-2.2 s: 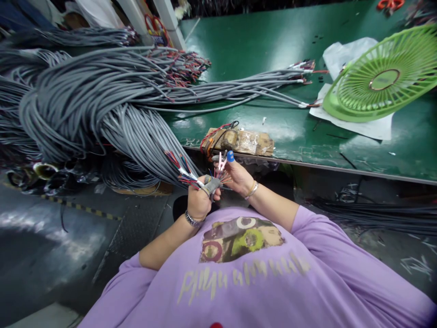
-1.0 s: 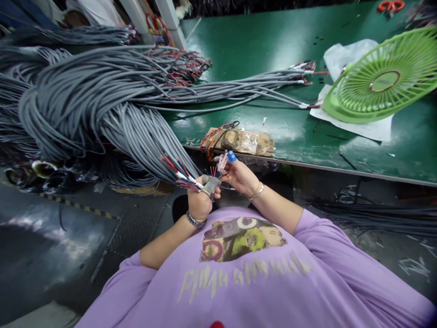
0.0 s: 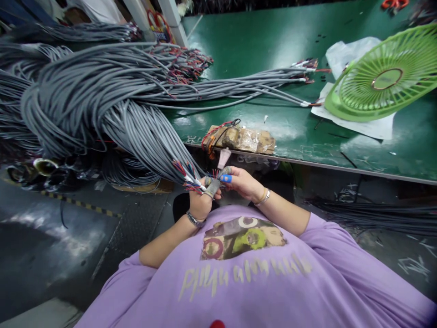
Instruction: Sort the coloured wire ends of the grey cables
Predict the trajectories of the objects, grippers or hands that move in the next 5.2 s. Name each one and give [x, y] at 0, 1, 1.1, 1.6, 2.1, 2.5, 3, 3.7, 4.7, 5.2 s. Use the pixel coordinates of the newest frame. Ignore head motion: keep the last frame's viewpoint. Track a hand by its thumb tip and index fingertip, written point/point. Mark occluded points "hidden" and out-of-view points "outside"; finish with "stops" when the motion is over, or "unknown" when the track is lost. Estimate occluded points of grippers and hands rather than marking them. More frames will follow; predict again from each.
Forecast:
left hand: [219, 181]/[218, 187] [219, 179]/[218, 184] [220, 178]/[218, 183] [221, 176]/[220, 181] [222, 176]/[220, 182] [219, 180]/[218, 186] [219, 175]/[219, 180] [214, 177]/[213, 181] [216, 182]/[216, 187] [227, 190]/[222, 195]
right hand: [222, 179]/[223, 179] [231, 152]/[224, 165] [228, 152]/[222, 164] [231, 149]/[226, 163] [231, 142]/[220, 156] [231, 147]/[220, 159] [227, 147]/[221, 158] [229, 150]/[223, 159] [226, 161]/[224, 175] [220, 180]/[225, 181]

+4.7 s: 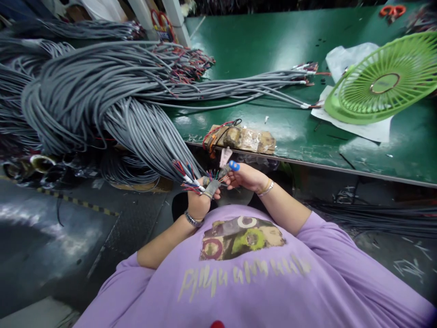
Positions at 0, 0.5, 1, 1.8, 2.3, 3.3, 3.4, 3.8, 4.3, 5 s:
bunch of grey cables with coloured wire ends: [199, 188] [206, 189] [196, 187] [203, 179] [206, 188] [200, 186] [200, 186] [195, 183] [201, 175] [199, 182]
left hand: [217, 181]/[216, 186] [227, 189]/[222, 194] [216, 180]/[215, 184] [221, 173]/[220, 178] [226, 186]/[222, 190] [219, 184]/[219, 187] [218, 182]/[218, 185] [215, 178]/[215, 183] [223, 172]/[223, 177] [220, 178]/[220, 183]
right hand: [226, 160]/[224, 174] [220, 179]/[225, 180] [231, 152]/[225, 166] [230, 144]/[220, 157] [220, 179]/[224, 179] [218, 179]/[222, 180] [218, 179]/[223, 179] [233, 155]/[229, 169] [230, 144]/[219, 158] [229, 147]/[223, 161]

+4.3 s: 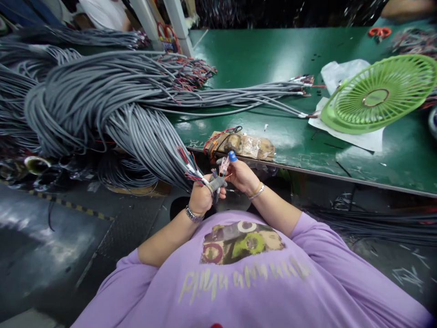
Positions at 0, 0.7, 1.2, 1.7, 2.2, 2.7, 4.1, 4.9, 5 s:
bunch of grey cables with coloured wire ends: [202, 180] [199, 187] [203, 182] [197, 188] [201, 182] [203, 184] [197, 199] [178, 206] [170, 206]
single grey cable: hidden hidden hidden hidden hidden hidden hidden [207, 207] [216, 204]
left hand: [224, 178]/[223, 183] [221, 183]/[220, 188] [222, 178]/[221, 182] [215, 180]/[215, 183] [217, 175]/[217, 180] [219, 179]/[219, 184] [222, 209]/[221, 189] [200, 212]/[204, 195] [189, 207]/[193, 194]
right hand: [230, 150]/[220, 163] [230, 153]/[223, 167] [229, 153]/[222, 165] [232, 152]/[220, 166] [227, 154]/[224, 164] [231, 153]/[223, 164] [209, 204]/[210, 203] [217, 205]/[212, 204] [222, 200]/[216, 198]

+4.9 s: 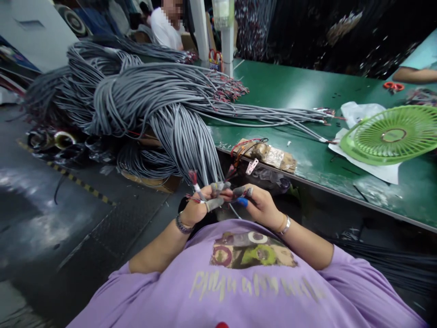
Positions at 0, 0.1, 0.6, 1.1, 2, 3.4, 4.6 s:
bunch of grey cables with coloured wire ends: [205, 193] [198, 192] [189, 185] [202, 175] [205, 169] [226, 192] [222, 189]
single grey cable: [231, 200] [239, 199] [255, 195] [239, 207] [220, 199] hidden hidden
left hand: [225, 202]/[229, 189] [215, 196]/[219, 186] [203, 184]/[210, 185] [214, 173]/[222, 183] [219, 173]/[224, 166] [242, 202]/[234, 202] [239, 193]/[235, 199]
right hand: [241, 200]/[236, 198] [245, 196]/[239, 193] [262, 192]/[257, 189] [244, 205]/[239, 205] [224, 202]/[218, 199] [238, 192]/[241, 189] [237, 186]/[239, 187]

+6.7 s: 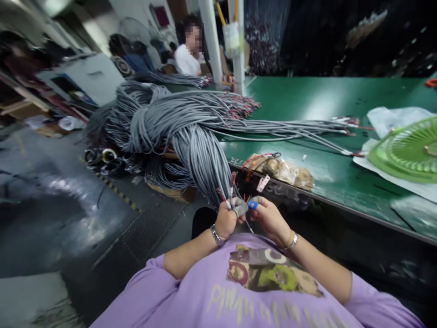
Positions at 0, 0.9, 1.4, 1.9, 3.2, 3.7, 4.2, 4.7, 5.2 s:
bunch of grey cables with coloured wire ends: [230, 204] [227, 197] [237, 193] [241, 193] [238, 194] [234, 197] [236, 194] [238, 193] [233, 198]
left hand: [248, 205]/[244, 214] [246, 201]/[241, 208] [256, 202]/[250, 208] [260, 202]/[252, 208] [257, 199]/[251, 205] [254, 202]/[250, 208] [255, 198]/[251, 205] [257, 198]/[251, 205] [252, 200]/[249, 207]
right hand: [248, 202]/[253, 208] [264, 192]/[261, 197] [268, 175]/[257, 182] [270, 173]/[259, 181] [269, 171]/[256, 180] [269, 175]/[257, 183] [268, 173]/[260, 181] [266, 175]/[260, 180] [267, 176]/[258, 184]

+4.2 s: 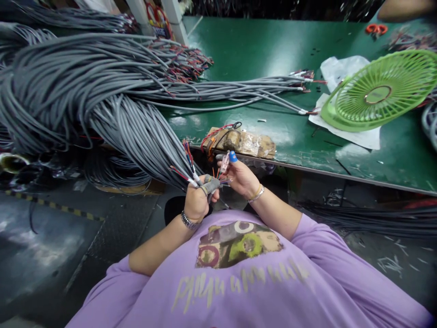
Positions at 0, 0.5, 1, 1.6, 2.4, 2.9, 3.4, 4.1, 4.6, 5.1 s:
bunch of grey cables with coloured wire ends: [196, 181] [198, 180] [194, 187] [194, 183] [195, 189] [195, 185] [198, 185] [198, 195] stops
left hand: [219, 181]/[216, 189] [221, 180]/[216, 189] [215, 184]/[214, 192] [216, 178]/[215, 185] [216, 182]/[216, 190] [215, 178]/[215, 184] [217, 179]/[216, 186] [217, 189]/[216, 195] [222, 192]/[220, 201] [221, 197]/[219, 203]
right hand: [230, 148]/[223, 160] [228, 151]/[223, 158] [229, 152]/[221, 164] [230, 155]/[227, 164] [237, 148]/[223, 161] [230, 150]/[221, 161] [231, 148]/[223, 159] [222, 182]/[225, 182] [224, 183]/[220, 184] [215, 192]/[220, 190]

